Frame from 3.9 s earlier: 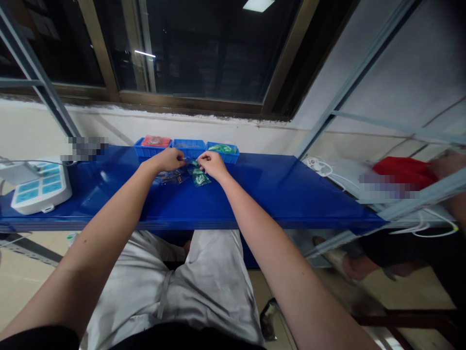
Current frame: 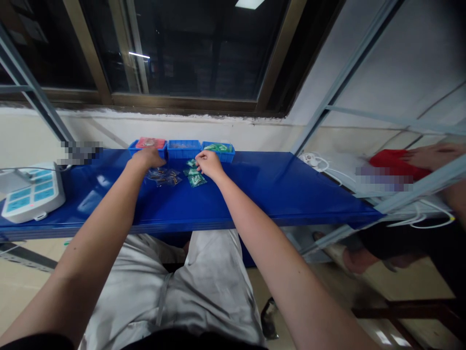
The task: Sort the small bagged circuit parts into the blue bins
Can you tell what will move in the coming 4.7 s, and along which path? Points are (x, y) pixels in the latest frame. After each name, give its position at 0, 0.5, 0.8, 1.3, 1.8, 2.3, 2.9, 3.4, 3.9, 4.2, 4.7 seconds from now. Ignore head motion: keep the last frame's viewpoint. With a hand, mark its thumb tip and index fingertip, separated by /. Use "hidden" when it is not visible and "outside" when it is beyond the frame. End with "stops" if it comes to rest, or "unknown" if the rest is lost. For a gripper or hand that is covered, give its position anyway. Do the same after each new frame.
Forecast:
clear bag of small parts: (158, 175) (161, 176) (172, 175) (180, 166) (191, 160) (191, 160) (192, 157) (185, 146) stops

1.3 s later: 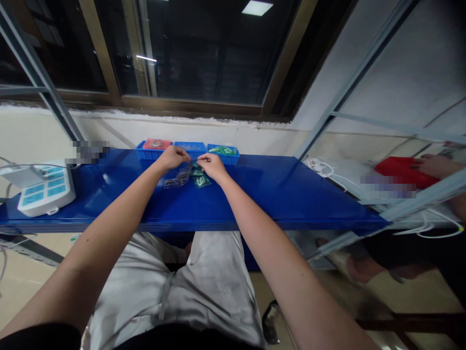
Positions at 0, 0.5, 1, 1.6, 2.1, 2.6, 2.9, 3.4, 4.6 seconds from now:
clear bag of small parts: (186, 167) (197, 161) (197, 161) (197, 159) (191, 148) (190, 147) (189, 147) (189, 147) hidden
clear bag of small parts: hidden hidden hidden hidden (185, 173) (185, 173) (185, 173) (188, 171) (195, 165)
left hand: (189, 162)/(189, 161) (194, 160)/(193, 161) (196, 157)/(193, 159) (197, 161)/(191, 157) (188, 153)/(190, 147) (185, 153)/(187, 138) (189, 168)/(191, 165) (186, 170)/(191, 166) (197, 159)/(194, 162)

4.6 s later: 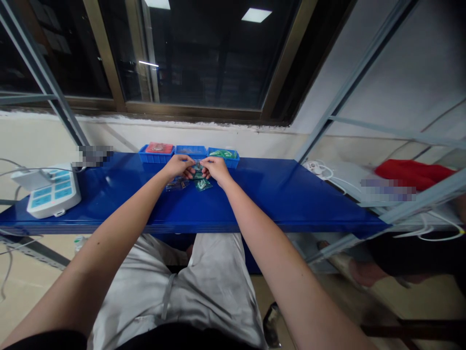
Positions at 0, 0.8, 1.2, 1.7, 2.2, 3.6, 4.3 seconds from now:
clear bag of small parts: (197, 168) (198, 164) (197, 166) (193, 158) (190, 150) (190, 150) hidden
clear bag of small parts: hidden hidden hidden (185, 178) (185, 179) (195, 170) (196, 166)
left hand: (198, 162)/(195, 165) (195, 164)/(190, 159) (194, 163)/(192, 161) (187, 153)/(187, 139) (187, 180)/(189, 176) (193, 165)/(192, 168) (195, 161)/(194, 164)

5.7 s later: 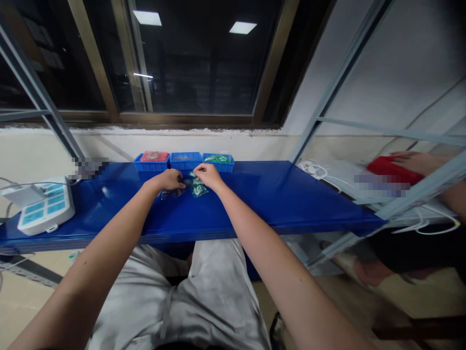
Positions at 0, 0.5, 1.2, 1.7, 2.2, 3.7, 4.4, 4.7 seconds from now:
clear bag of small parts: (181, 187) (184, 182) (193, 173) (193, 175) (193, 173) (179, 157) (186, 157) (186, 157)
left hand: (184, 188)/(184, 181) (182, 185)/(181, 180) (192, 170)/(189, 173) (192, 170)/(190, 173) (191, 165)/(189, 170) (180, 158)/(180, 152) (171, 195)/(180, 185) (173, 186)/(174, 180)

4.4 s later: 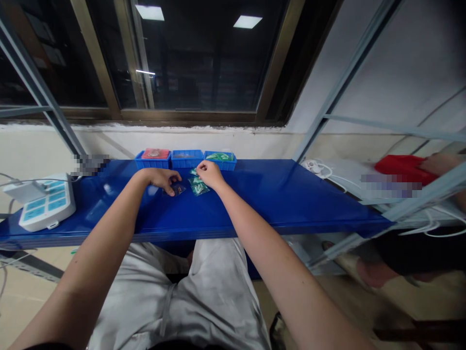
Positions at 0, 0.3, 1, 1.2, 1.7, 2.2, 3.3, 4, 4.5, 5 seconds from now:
clear bag of small parts: (169, 190) (170, 186) (190, 174) (188, 171) (192, 170) (192, 171) hidden (186, 154) (186, 154) hidden
bagged green circuit board: (196, 180) (196, 180) (196, 180) (196, 180) (196, 180) (196, 180) (196, 180) (198, 179) (193, 177) (190, 172)
left hand: (171, 193)/(181, 183) (174, 184)/(174, 178) (191, 165)/(187, 169) (188, 163)/(185, 167) (190, 165)/(187, 169) (192, 165)/(188, 168) (188, 162)/(189, 149) (194, 182)/(201, 172) (189, 178)/(191, 176) (189, 167)/(187, 166)

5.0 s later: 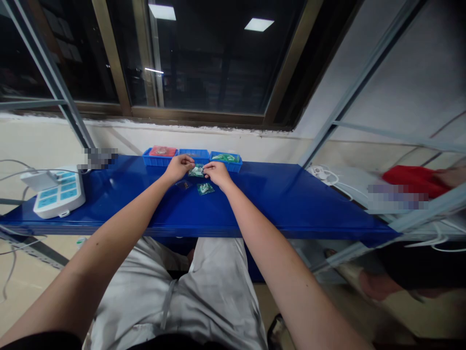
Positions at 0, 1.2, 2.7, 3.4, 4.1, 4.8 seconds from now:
bagged green circuit board: (197, 170) (200, 168) (219, 155) (224, 157) stops
left hand: (195, 166)/(193, 164) (197, 163)/(196, 164) (195, 173)/(197, 172) (198, 171)/(200, 173) (198, 168)/(197, 173) (197, 165)/(194, 165)
right hand: (205, 171)/(202, 169) (204, 162)/(205, 162) (215, 159)/(215, 148) (201, 176)/(199, 169) (206, 165)/(206, 165) (202, 165)/(204, 170)

